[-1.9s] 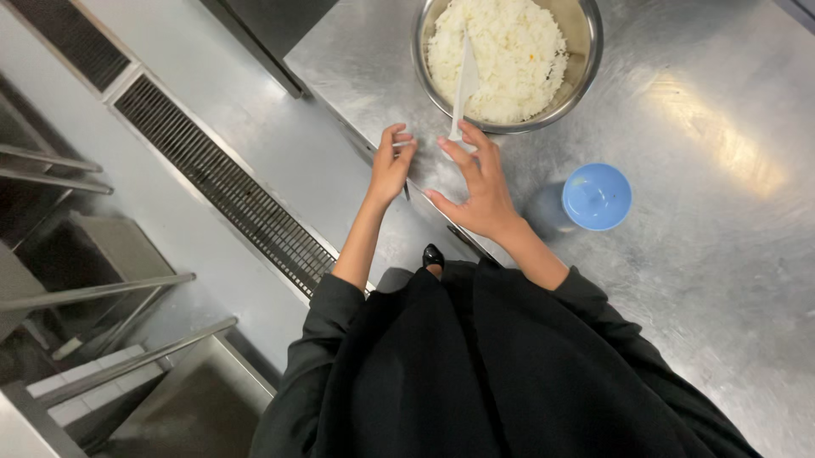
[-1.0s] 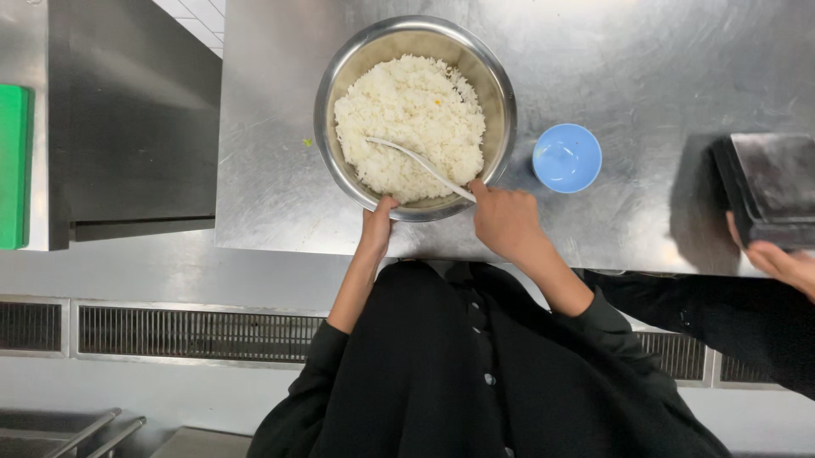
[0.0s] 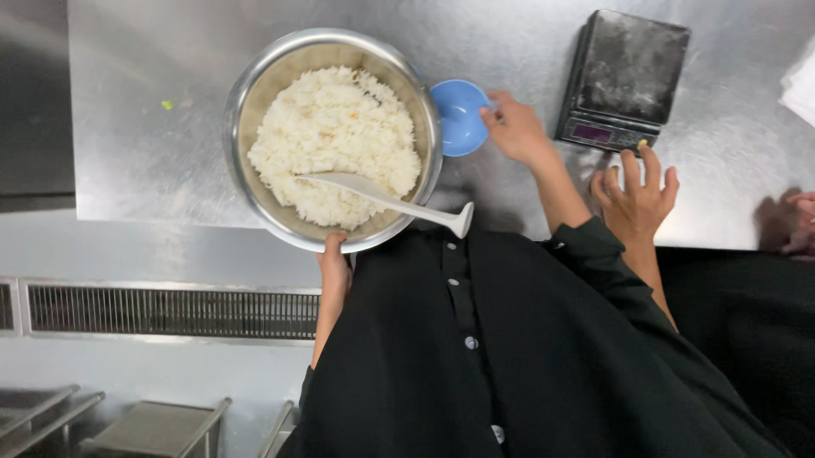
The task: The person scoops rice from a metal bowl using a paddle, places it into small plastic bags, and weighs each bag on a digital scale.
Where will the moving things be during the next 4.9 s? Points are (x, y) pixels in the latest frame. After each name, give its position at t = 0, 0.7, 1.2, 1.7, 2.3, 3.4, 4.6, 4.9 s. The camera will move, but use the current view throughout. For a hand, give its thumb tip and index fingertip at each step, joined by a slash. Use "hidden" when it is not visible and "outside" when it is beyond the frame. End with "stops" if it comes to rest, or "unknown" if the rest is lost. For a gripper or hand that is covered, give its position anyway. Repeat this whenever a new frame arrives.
metal bowl of rice: (334, 140) (375, 107) (382, 57) (409, 72) (412, 58) (402, 55) stops
white rice paddle: (388, 201) (388, 201) (388, 201) (392, 161) (465, 155) (517, 132) (505, 148) (485, 150)
small blue plastic bowl: (460, 117) (691, 44) (657, 68) hidden hidden hidden hidden hidden
left hand: (340, 235)/(341, 231) (335, 202)/(342, 208) (354, 164)/(356, 168) (350, 170)/(346, 161) outside outside outside outside
right hand: (481, 113)/(488, 98) (704, 68)/(716, 39) (672, 94)/(679, 99) (614, 118)/(609, 101) (513, 145)/(519, 128) (526, 126)/(523, 87) (504, 133)/(505, 105) (498, 141)/(498, 108)

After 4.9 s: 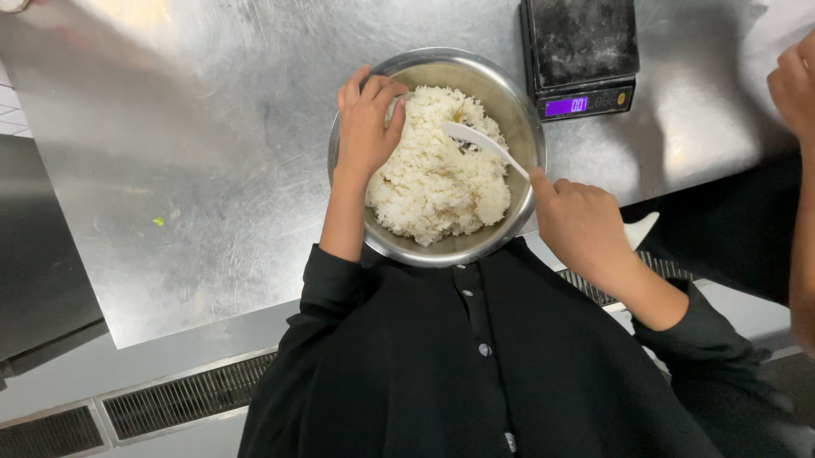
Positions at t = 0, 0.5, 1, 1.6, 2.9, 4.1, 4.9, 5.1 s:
white rice paddle: (528, 177) (534, 222) (538, 221) (530, 154) (522, 193) (523, 203) (537, 187) (523, 193)
left hand: (400, 104)/(405, 91) (396, 102)/(400, 89) (397, 101)/(390, 77) (364, 89)/(343, 73) (381, 162)/(371, 138) (390, 161)/(386, 140) stops
right hand: (548, 201)/(539, 170) (558, 247)/(532, 211) (549, 222)/(539, 201) (526, 168)/(527, 140) (517, 201)/(519, 187) (516, 212)/(521, 199) (531, 198)/(535, 178) (521, 201)/(520, 181)

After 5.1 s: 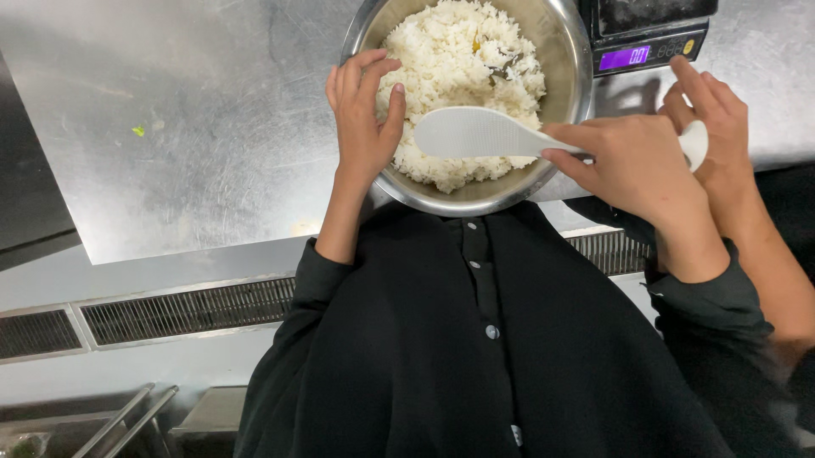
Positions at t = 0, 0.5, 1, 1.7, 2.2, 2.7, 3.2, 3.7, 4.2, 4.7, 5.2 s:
metal bowl of rice: (465, 92) (466, 92) (467, 90) (468, 92) (468, 89) (466, 95) (466, 94) (468, 96) (435, 83) (435, 83) (449, 85)
white rice paddle: (545, 142) (538, 136) (540, 141) (532, 158) (525, 173) (555, 140) (556, 103) (503, 108) (553, 68) (505, 26) (499, 49)
left hand: (399, 88)/(398, 66) (391, 85)/(397, 65) (391, 84)/(396, 66) (390, 84)/(395, 66) (388, 82)/(391, 65) (390, 87)/(396, 71) (364, 84)/(377, 61) (354, 88)/(345, 51) (482, 75)/outside (527, 46)/outside (367, 15)/(365, 27)
right hand: (550, 152)/(552, 127) (542, 148)/(538, 123) (541, 151)/(537, 127) (529, 170)/(532, 145) (520, 185)/(521, 159) (557, 151)/(562, 127) (543, 112)/(555, 94) (542, 127)/(510, 100) (641, 39)/outside (522, 30)/outside (558, 16)/(554, 67)

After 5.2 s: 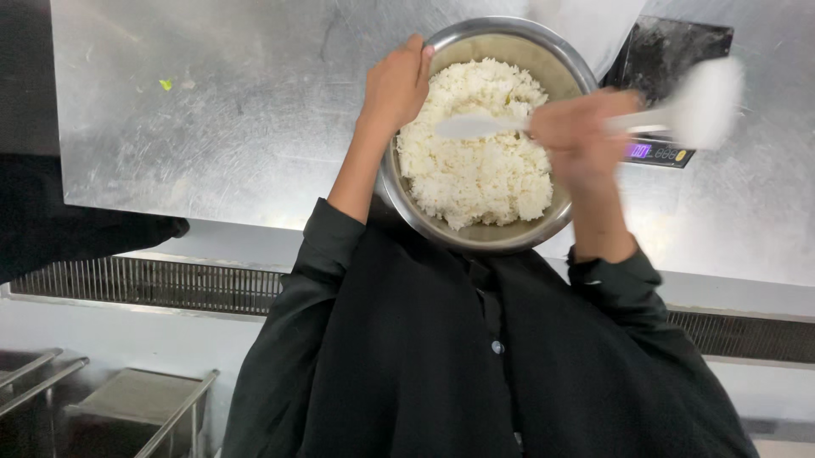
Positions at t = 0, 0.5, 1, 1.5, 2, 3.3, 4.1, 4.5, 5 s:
metal bowl of rice: (489, 134) (493, 133) (492, 125) (488, 127) (497, 123) (510, 134) (515, 123) stops
white rice paddle: (560, 125) (531, 145) (525, 135) (546, 166) (562, 168) (509, 16) (604, 229) (582, 171) (556, 207)
left hand: (429, 47)/(419, 56) (426, 39)/(414, 52) (425, 33)/(413, 48) (425, 32)/(413, 46) (427, 28)/(415, 43) (435, 40)/(424, 46) (440, 36)/(428, 47) (439, 36)/(427, 46) (437, 30)/(424, 42)
right hand: (623, 119)/(596, 153) (557, 172)/(554, 188) (543, 168)/(546, 184) (542, 207)/(543, 209) (556, 215)/(559, 213) outside/(537, 3) (632, 306)/(638, 260) (612, 224)/(601, 220) (589, 228)/(560, 232)

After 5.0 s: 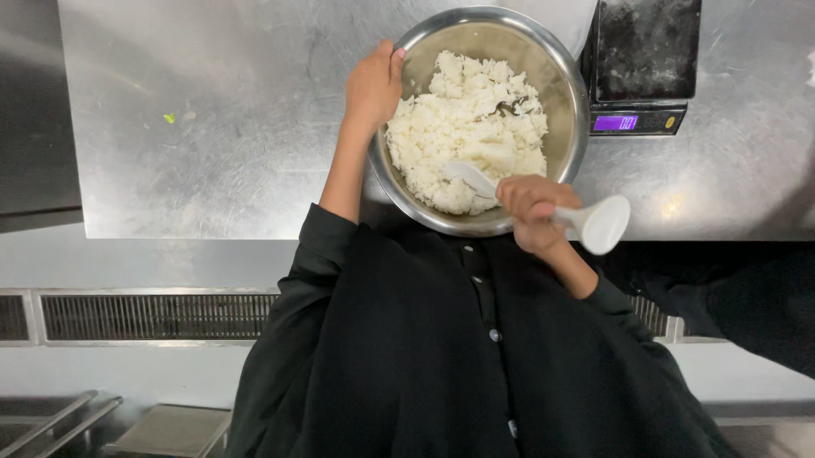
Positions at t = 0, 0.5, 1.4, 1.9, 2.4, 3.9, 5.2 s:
metal bowl of rice: (479, 121) (485, 109) (476, 134) (474, 140) (477, 140) (484, 128) (483, 124)
white rice paddle: (520, 198) (558, 115) (536, 188) (585, 54) (533, 94) (522, 104) (558, 150)
left hand: (400, 53)/(391, 65) (414, 55)/(395, 55) (427, 51)/(408, 54) stops
right hand: (549, 213)/(530, 224) (601, 97)/(571, 125) (552, 229)/(548, 223) outside/(608, 47) (555, 65)/(543, 111) (528, 103)/(529, 135) (601, 138)/(576, 176)

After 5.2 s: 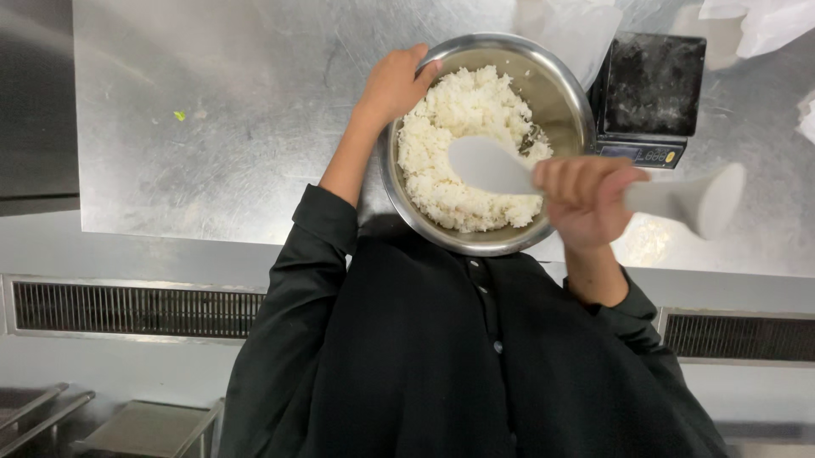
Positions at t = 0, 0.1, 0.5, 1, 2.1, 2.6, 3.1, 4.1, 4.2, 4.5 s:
white rice paddle: (567, 182) (497, 209) (595, 153) (500, 144) (489, 145) (498, 139) (518, 131) (560, 139) (556, 135) (529, 127)
right hand: (611, 176)/(580, 207) (528, 199)/(517, 225) (664, 140)/(619, 166) (527, 112)/(509, 142) (504, 124)/(496, 150) (528, 115)/(512, 148) (571, 94)/(543, 136) (610, 116)/(575, 155) (589, 114)/(560, 150) (584, 89)/(553, 131)

